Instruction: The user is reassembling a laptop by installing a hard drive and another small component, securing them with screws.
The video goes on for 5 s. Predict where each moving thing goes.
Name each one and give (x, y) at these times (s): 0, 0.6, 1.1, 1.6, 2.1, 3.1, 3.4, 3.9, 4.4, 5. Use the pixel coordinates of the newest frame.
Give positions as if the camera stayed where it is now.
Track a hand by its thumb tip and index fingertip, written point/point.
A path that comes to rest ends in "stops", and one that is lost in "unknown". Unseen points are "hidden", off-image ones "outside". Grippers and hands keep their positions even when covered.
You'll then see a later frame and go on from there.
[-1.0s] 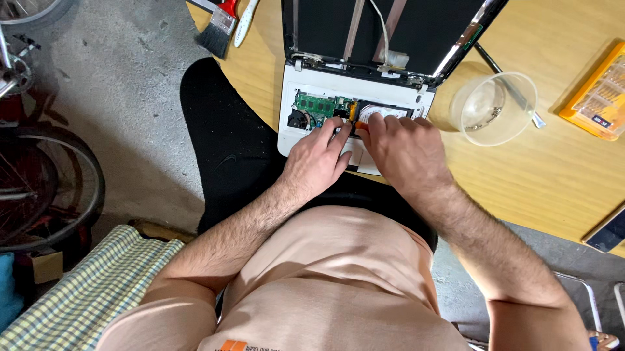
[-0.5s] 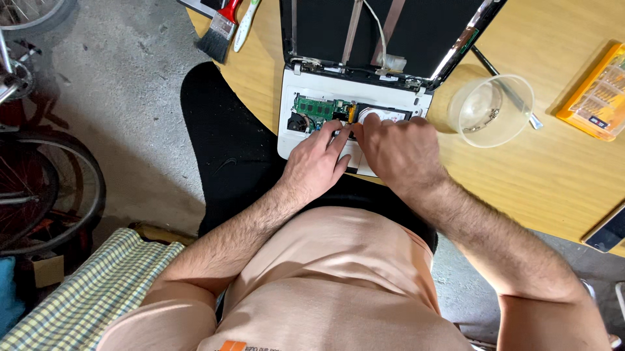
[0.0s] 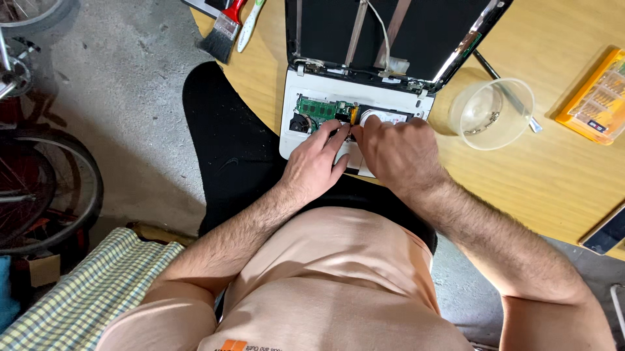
orange-handled screwdriver: (355, 131) (357, 131) (357, 130) (356, 130) (357, 129) (394, 159) (397, 155) (387, 147) (386, 147) (394, 132)
left hand: (346, 156)/(349, 127) (347, 156)/(350, 125) (343, 154)/(346, 131) (342, 154)/(346, 132) (342, 154)/(345, 131) (342, 131)/(344, 125) (347, 134)/(345, 127) (346, 127)/(348, 126) (348, 132)/(349, 126) (341, 134)/(341, 136)
right hand: (364, 130)/(377, 136) (365, 139)/(373, 142) (362, 139)/(372, 141) (367, 140)/(369, 139) (363, 134)/(371, 135) (389, 157)/(390, 153) (394, 143)/(388, 153) (387, 132)/(377, 147) (384, 133)/(376, 145) (387, 130)/(394, 127)

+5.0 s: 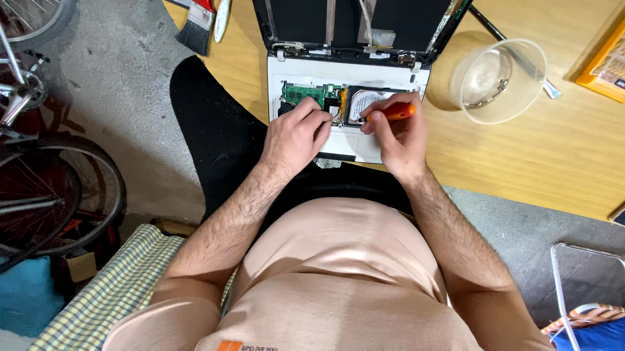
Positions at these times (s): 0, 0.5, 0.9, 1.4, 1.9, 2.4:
orange-handled screwdriver: (385, 114) (369, 119) (365, 118) stops
left hand: (328, 121)/(329, 122) (327, 115)/(327, 116) (334, 114)/(330, 111) (331, 113)/(332, 106) (323, 109)/(334, 108) (324, 104)/(328, 109)
right hand: (376, 112)/(384, 108) (354, 120)/(363, 117) (353, 118)/(361, 116) (354, 119)/(362, 116) stops

